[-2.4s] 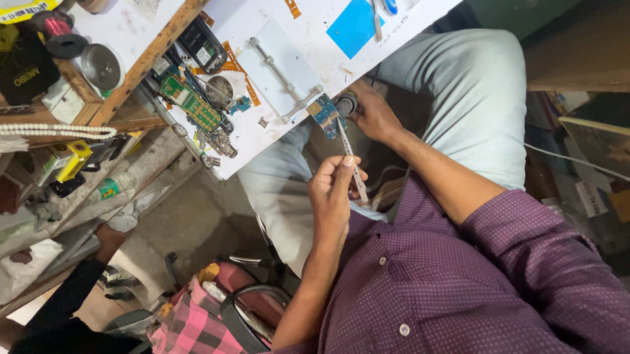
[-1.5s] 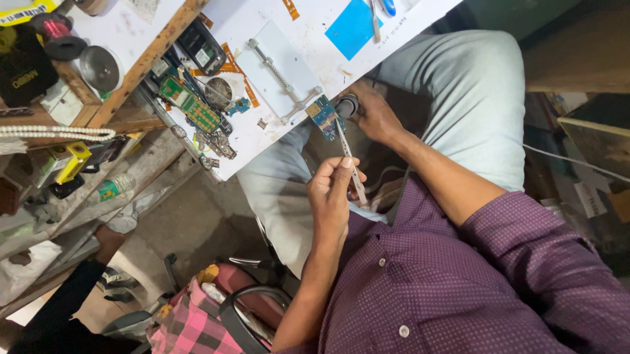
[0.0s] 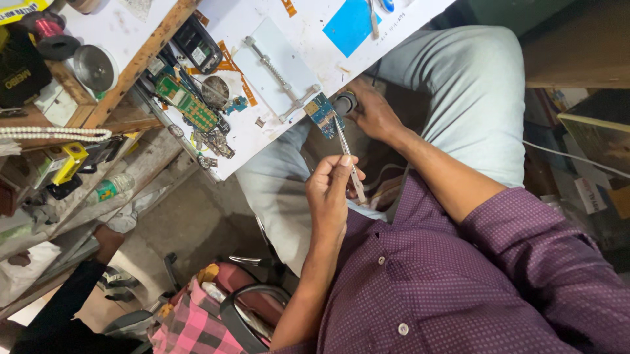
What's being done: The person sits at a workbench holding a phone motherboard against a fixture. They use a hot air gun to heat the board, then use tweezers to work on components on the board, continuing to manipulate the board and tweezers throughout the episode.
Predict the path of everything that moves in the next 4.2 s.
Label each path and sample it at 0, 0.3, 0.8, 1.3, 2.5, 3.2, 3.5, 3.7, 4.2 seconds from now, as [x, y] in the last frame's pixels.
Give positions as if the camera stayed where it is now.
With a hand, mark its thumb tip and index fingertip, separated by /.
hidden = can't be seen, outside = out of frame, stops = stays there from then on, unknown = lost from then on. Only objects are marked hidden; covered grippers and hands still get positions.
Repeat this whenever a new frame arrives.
right hand: [346, 116]/[338, 87] [345, 116]/[339, 88] [343, 116]/[338, 90] [347, 114]/[340, 82] [345, 115]/[340, 85] [346, 111]/[342, 74] [347, 114]/[341, 77] [348, 112]/[342, 76] [351, 110]/[346, 87]

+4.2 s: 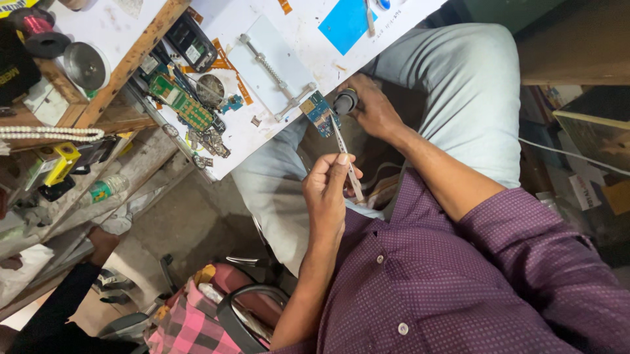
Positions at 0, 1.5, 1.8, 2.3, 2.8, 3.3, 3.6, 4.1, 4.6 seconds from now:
right hand: [348, 109]/[342, 86] [345, 110]/[339, 81] [344, 112]/[338, 80] [344, 113]/[336, 86] [343, 109]/[339, 72] stops

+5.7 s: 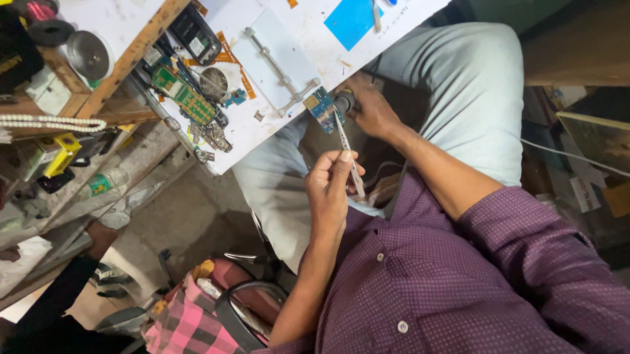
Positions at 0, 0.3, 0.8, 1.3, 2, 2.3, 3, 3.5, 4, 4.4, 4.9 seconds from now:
metal tweezers: [349, 154] [349, 156] [349, 157] [349, 157] [374, 123] [383, 110] [387, 101] [368, 124] [363, 123] [358, 122] [352, 125]
hot air gun: [344, 102] [345, 103] [343, 100] [344, 101] [367, 70] [375, 62] [381, 52] [383, 57] [383, 63] [383, 67] [382, 72]
left hand: [346, 154]/[355, 156] [346, 155]/[355, 157] [345, 156]/[354, 157] [346, 157]/[355, 159] [373, 127]/[380, 129] [382, 113]/[389, 115] [388, 108]/[394, 112] [370, 131]/[377, 129] [366, 130]/[373, 124] [361, 132]/[366, 119] [351, 130]/[360, 124]
right hand: [346, 113]/[341, 87] [347, 112]/[341, 88] [342, 113]/[338, 88] [344, 114]/[340, 85] [362, 84]/[358, 60] [363, 78]/[362, 54] [371, 74]/[367, 52] [373, 78]/[367, 53] [371, 81]/[364, 54] [368, 84]/[364, 57] [363, 85]/[362, 57]

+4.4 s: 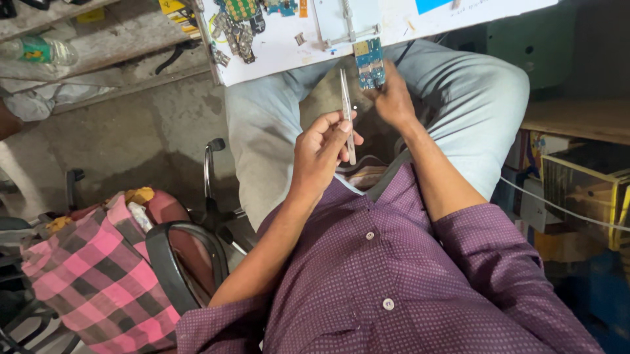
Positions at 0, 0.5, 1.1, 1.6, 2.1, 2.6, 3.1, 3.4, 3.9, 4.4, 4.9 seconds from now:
metal tweezers: [348, 116] [341, 116] [333, 116] [353, 126] [362, 123] [363, 119] stops
left hand: [347, 125]/[355, 116] [339, 120]/[348, 120] [334, 119]/[341, 117] [353, 129]/[359, 130] [360, 125]/[366, 128] [363, 120]/[368, 125] stops

